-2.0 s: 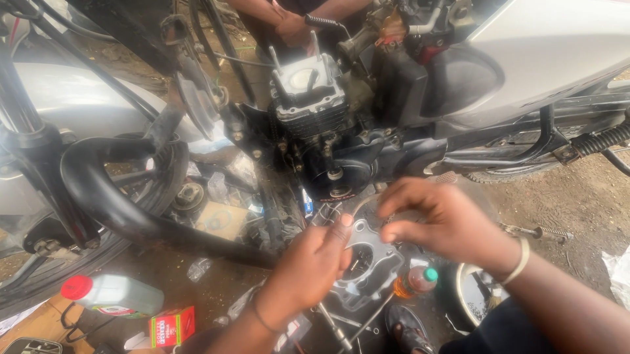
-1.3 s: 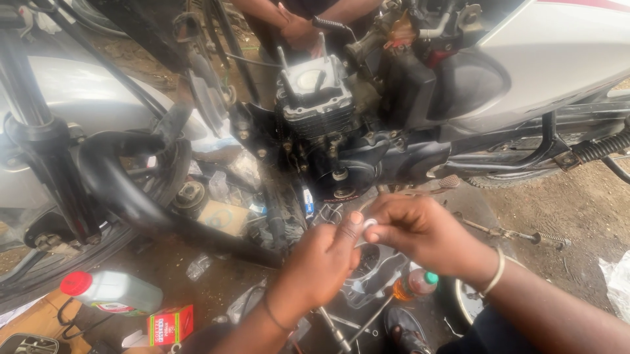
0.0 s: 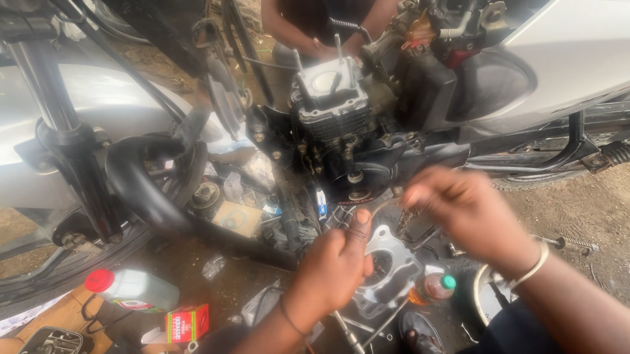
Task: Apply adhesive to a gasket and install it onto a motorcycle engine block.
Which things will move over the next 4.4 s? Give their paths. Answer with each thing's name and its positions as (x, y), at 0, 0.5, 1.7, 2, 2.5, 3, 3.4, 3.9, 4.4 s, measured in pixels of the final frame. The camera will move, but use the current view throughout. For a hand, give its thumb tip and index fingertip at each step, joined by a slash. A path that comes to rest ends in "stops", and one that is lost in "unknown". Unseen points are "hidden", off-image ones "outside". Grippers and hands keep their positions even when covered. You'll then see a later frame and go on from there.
silver metal cylinder gasket: (384, 271) (372, 258) (370, 259) (373, 257) (372, 262) (362, 254) (356, 251) (337, 245) (339, 248)
left hand: (364, 212)/(364, 277) (317, 201)/(363, 258) (333, 215)/(356, 271) (332, 216)/(357, 273) (332, 215)/(357, 275) (316, 203)/(346, 261) (299, 199)/(342, 254) (276, 197)/(321, 251) (279, 205)/(322, 260)
right hand: (405, 206)/(402, 211) (392, 217)/(385, 221) (377, 247)/(370, 231) (384, 250)/(390, 242) (401, 247)/(406, 241) (374, 223)/(369, 225) (377, 227)/(364, 225) (390, 264)/(384, 263) (370, 216)/(359, 221)

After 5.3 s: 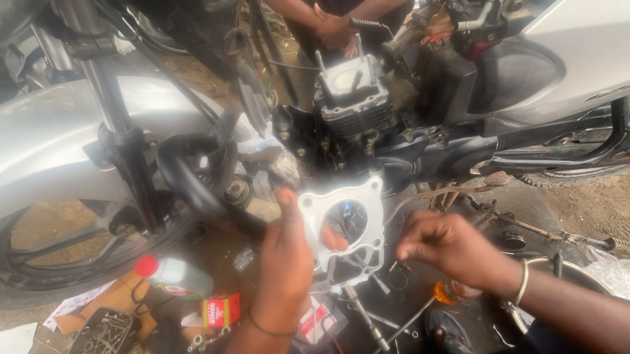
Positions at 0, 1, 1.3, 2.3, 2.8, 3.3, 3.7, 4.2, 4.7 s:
silver metal cylinder gasket: (344, 235) (357, 226) (351, 220) (395, 261) (405, 269) (397, 253) (387, 249) (386, 242) (369, 231)
left hand: (276, 192)/(331, 242) (291, 186)/(344, 233) (284, 184)/(340, 228) (288, 185)/(376, 228) (379, 227)/(374, 287) (363, 220)/(363, 273) (356, 218)/(354, 268) (355, 212)/(356, 256) (338, 203)/(343, 243)
right hand: (397, 256)/(401, 258) (404, 247)/(400, 248) (389, 239)/(385, 242) (441, 238)/(433, 244) (440, 258)/(438, 253) (435, 255)/(427, 251) (437, 252)/(432, 250) (433, 233)/(435, 230) (452, 196)/(444, 222)

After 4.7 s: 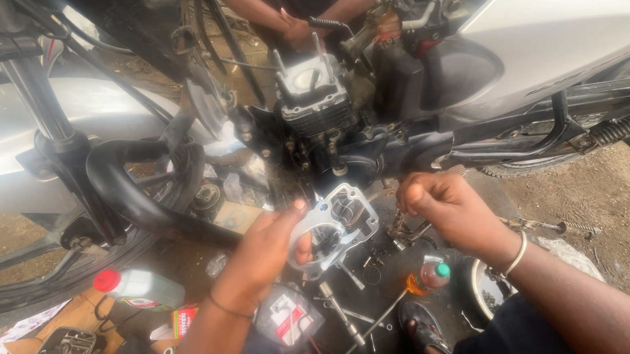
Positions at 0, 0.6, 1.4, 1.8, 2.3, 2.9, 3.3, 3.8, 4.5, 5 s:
silver metal cylinder gasket: (333, 229) (335, 228) (330, 207) (327, 197) (325, 198) (318, 195) (344, 194) (341, 187) (307, 181) (334, 178)
left hand: (300, 203)/(308, 243) (293, 204)/(307, 249) (281, 193)/(300, 226) (280, 190)/(299, 218) (275, 189)/(297, 209) (268, 189)/(290, 210) (298, 185)/(317, 214) (287, 181)/(312, 213) (252, 179)/(276, 201) (275, 177)/(304, 205)
right hand: (410, 188)/(406, 214) (373, 216)/(363, 215) (376, 184)/(365, 191) (362, 180)/(354, 187) (346, 208)/(336, 212) (383, 197)/(380, 202) (369, 181)/(358, 182) (348, 219)/(343, 224) (371, 227)/(379, 237) (356, 204)/(344, 208)

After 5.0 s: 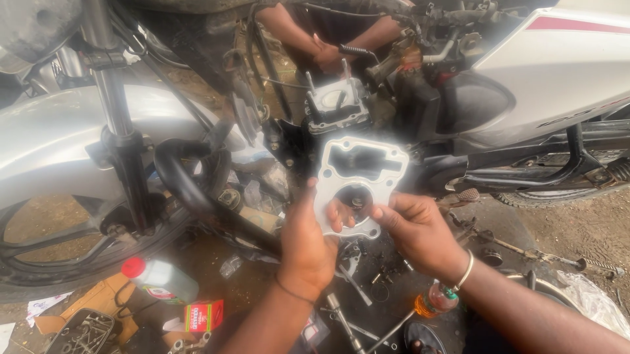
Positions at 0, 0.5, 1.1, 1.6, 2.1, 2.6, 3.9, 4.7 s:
silver metal cylinder gasket: (359, 187) (333, 180) (363, 201) (358, 267) (368, 245) (364, 248) (340, 233) (347, 236)
left hand: (308, 181)/(331, 208) (285, 182)/(308, 196) (300, 182)/(355, 207) (357, 214)/(367, 262) (340, 196)/(360, 235) (334, 195)/(351, 232) (288, 189)/(326, 210) (305, 191)/(338, 217)
right hand: (377, 213)/(365, 215) (363, 258)/(364, 262) (391, 199)/(382, 207) (379, 258)/(384, 248) (394, 254)/(389, 253) (393, 266)/(392, 258) (375, 240)/(367, 242) (389, 222)/(376, 209)

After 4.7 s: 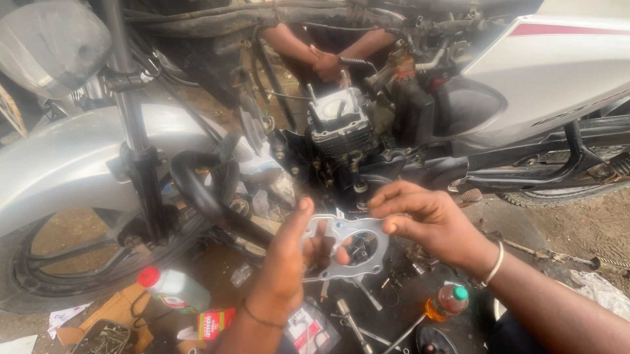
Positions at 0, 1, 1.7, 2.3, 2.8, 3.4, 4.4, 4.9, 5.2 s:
silver metal cylinder gasket: (345, 246) (346, 241) (340, 223) (338, 224) (330, 211) (313, 201) (358, 243) (353, 233) (356, 227)
left hand: (302, 202)/(337, 227) (299, 199)/(329, 223) (286, 193)/(311, 203) (283, 191)/(316, 200) (264, 195)/(282, 193) (243, 199)/(277, 195) (351, 208)/(356, 213) (338, 199)/(346, 203) (329, 195)/(338, 199)
right hand: (385, 231)/(373, 218) (402, 212)/(388, 192) (362, 239)/(363, 239) (375, 217)/(367, 221) (363, 223)/(357, 217) (371, 214)/(358, 216) (374, 233)/(369, 232) (371, 237)/(361, 234) (365, 228)/(350, 227)

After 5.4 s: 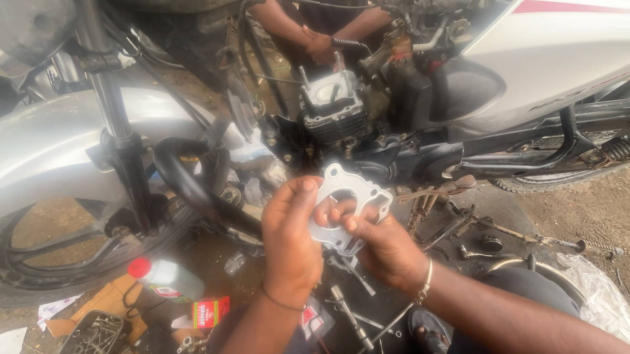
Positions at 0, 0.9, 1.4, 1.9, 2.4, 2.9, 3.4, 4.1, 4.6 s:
silver metal cylinder gasket: (348, 209) (320, 201) (330, 203) (328, 202) (313, 196) (316, 199) (338, 214) (323, 202) (350, 210)
left hand: (309, 185)/(321, 185) (272, 181)/(286, 179) (280, 180)/(295, 173) (276, 180)/(289, 174) (259, 180)/(274, 174) (264, 181)/(283, 179) (299, 186)/(308, 180) (269, 175)/(282, 174) (298, 178)/(305, 187)
right hand: (351, 221)/(340, 219) (381, 201)/(374, 202) (375, 186)/(370, 190) (367, 200)/(365, 209) (336, 236)/(330, 237) (361, 238)/(362, 234) (369, 203)/(363, 202) (385, 205)/(377, 195) (413, 204)/(387, 194)

